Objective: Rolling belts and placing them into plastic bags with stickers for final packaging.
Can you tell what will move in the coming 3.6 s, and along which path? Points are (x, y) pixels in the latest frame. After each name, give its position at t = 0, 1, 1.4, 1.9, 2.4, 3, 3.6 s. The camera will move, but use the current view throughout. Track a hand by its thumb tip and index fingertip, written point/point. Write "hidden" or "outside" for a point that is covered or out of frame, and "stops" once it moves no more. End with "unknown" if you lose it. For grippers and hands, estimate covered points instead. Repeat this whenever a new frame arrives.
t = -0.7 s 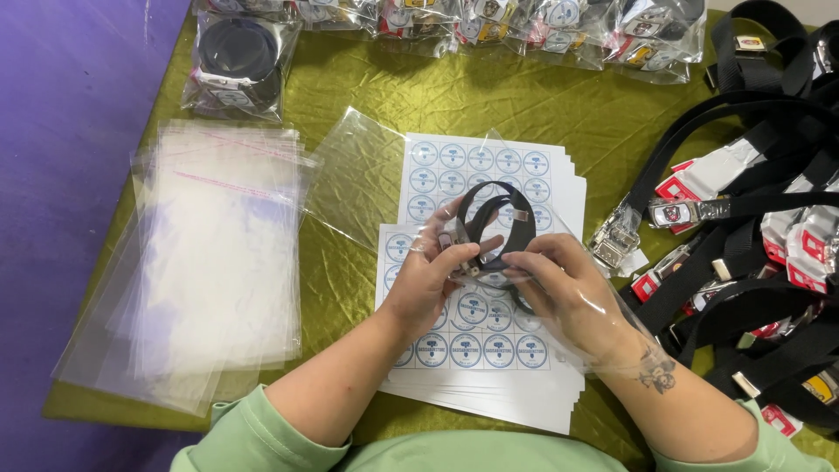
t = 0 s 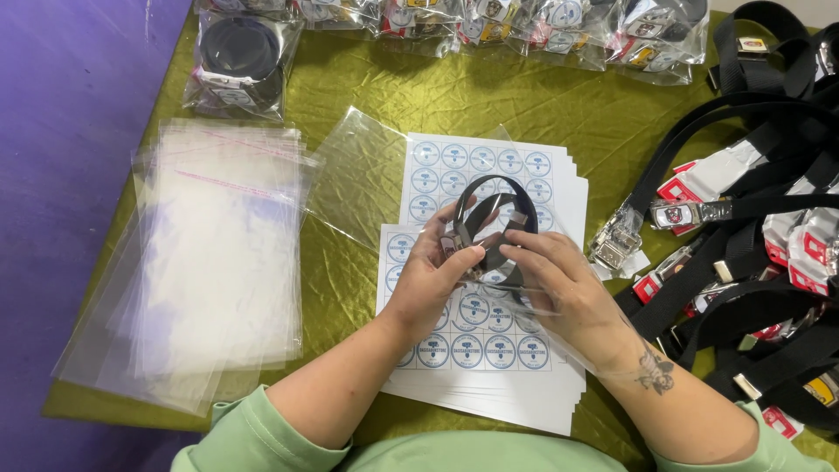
coiled black belt with metal buckle: (494, 228) (495, 231) (486, 218) (492, 210) (507, 218) (440, 185) (469, 160)
clear plastic bag: (537, 266) (536, 267) (535, 255) (563, 247) (583, 271) (510, 203) (528, 130)
left hand: (482, 249)/(476, 200) (485, 246)/(477, 199) (463, 234)/(451, 190) (481, 248)/(473, 196) (507, 268)/(500, 217) (436, 214)/(440, 190) (400, 182)/(386, 150)
right hand: (522, 269)/(501, 250) (500, 275)/(498, 262) (504, 274)/(518, 220) (523, 263)/(541, 220) (502, 273)/(537, 224) (597, 232)/(564, 189) (605, 59)/(561, 74)

